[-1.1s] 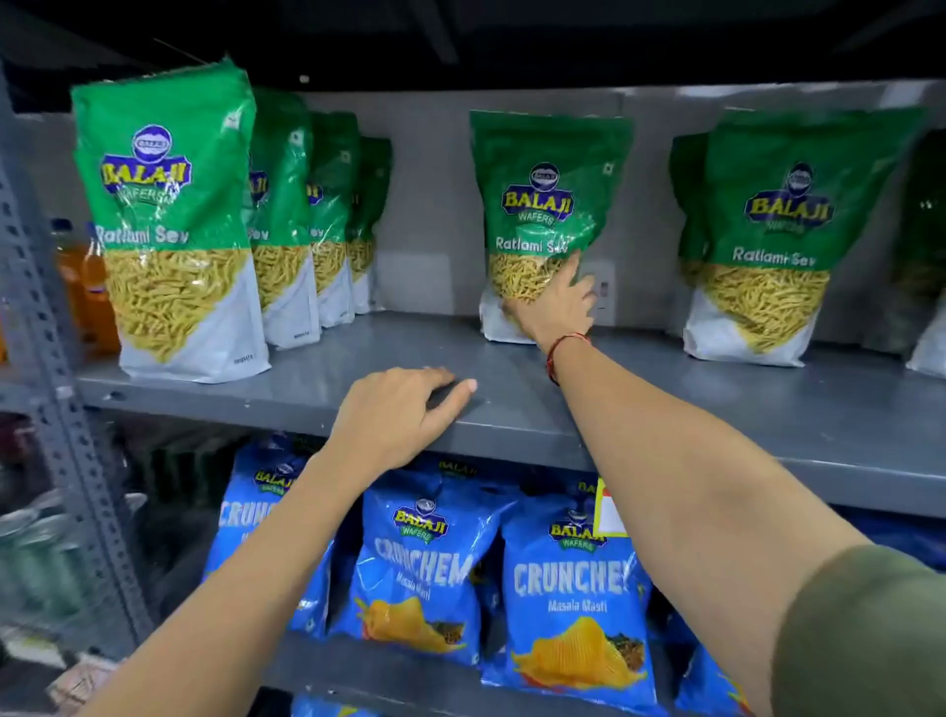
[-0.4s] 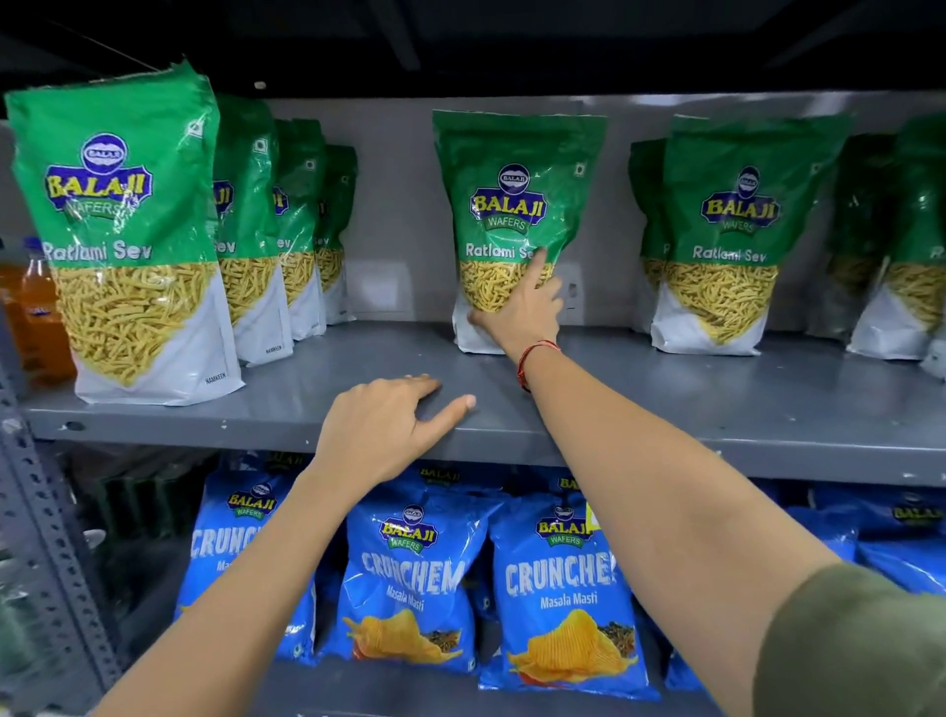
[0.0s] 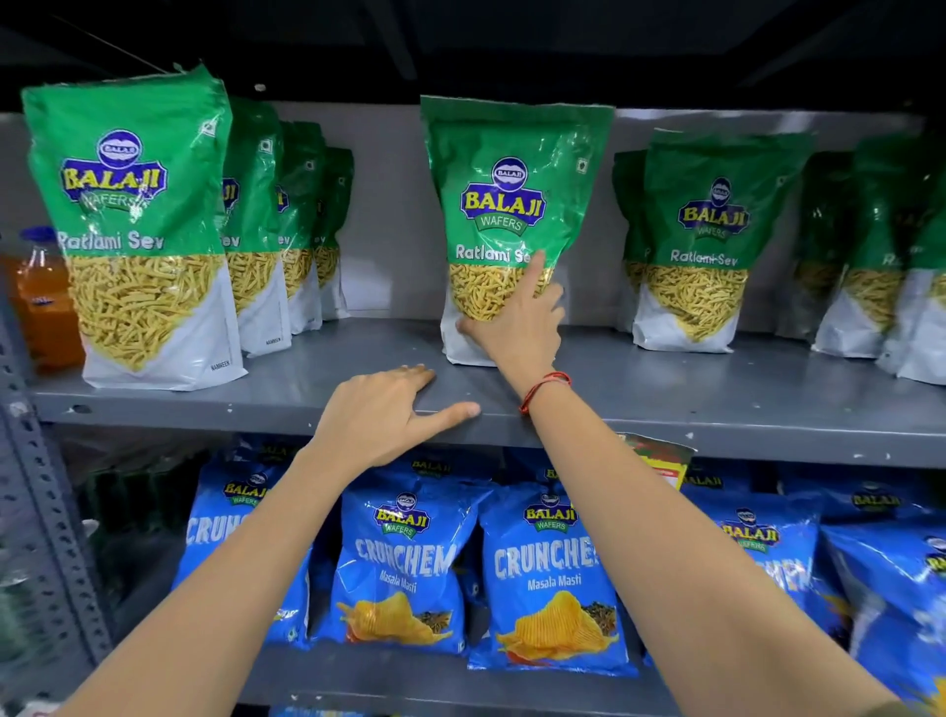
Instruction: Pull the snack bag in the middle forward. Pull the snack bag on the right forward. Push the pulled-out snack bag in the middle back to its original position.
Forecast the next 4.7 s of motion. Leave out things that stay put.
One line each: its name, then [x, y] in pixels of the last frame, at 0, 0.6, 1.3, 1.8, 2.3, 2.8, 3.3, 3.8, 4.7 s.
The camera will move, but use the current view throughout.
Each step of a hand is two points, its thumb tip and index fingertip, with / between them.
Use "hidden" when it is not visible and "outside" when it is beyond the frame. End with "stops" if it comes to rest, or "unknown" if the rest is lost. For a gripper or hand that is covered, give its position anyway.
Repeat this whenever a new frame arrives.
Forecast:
green Balaji Ratlami Sev bag: [708, 242] [708, 242] [708, 242] [708, 242] [711, 239] [707, 237] [703, 247] [793, 238] [888, 237]
left hand: [474, 406]/[435, 368] [473, 409]/[435, 390] [478, 410]/[436, 384] [650, 422]/[612, 407] [771, 399]/[689, 412] [765, 399]/[690, 398] [708, 401]/[656, 394] [724, 392]/[682, 397] [805, 456]/[710, 394]
right hand: [460, 319]/[543, 253] [453, 344]/[556, 255] [448, 346]/[557, 255] [677, 283]/[743, 253] [683, 310]/[743, 269] [665, 309]/[737, 253] [663, 325]/[737, 262] [740, 339]/[838, 254] [855, 373]/outside

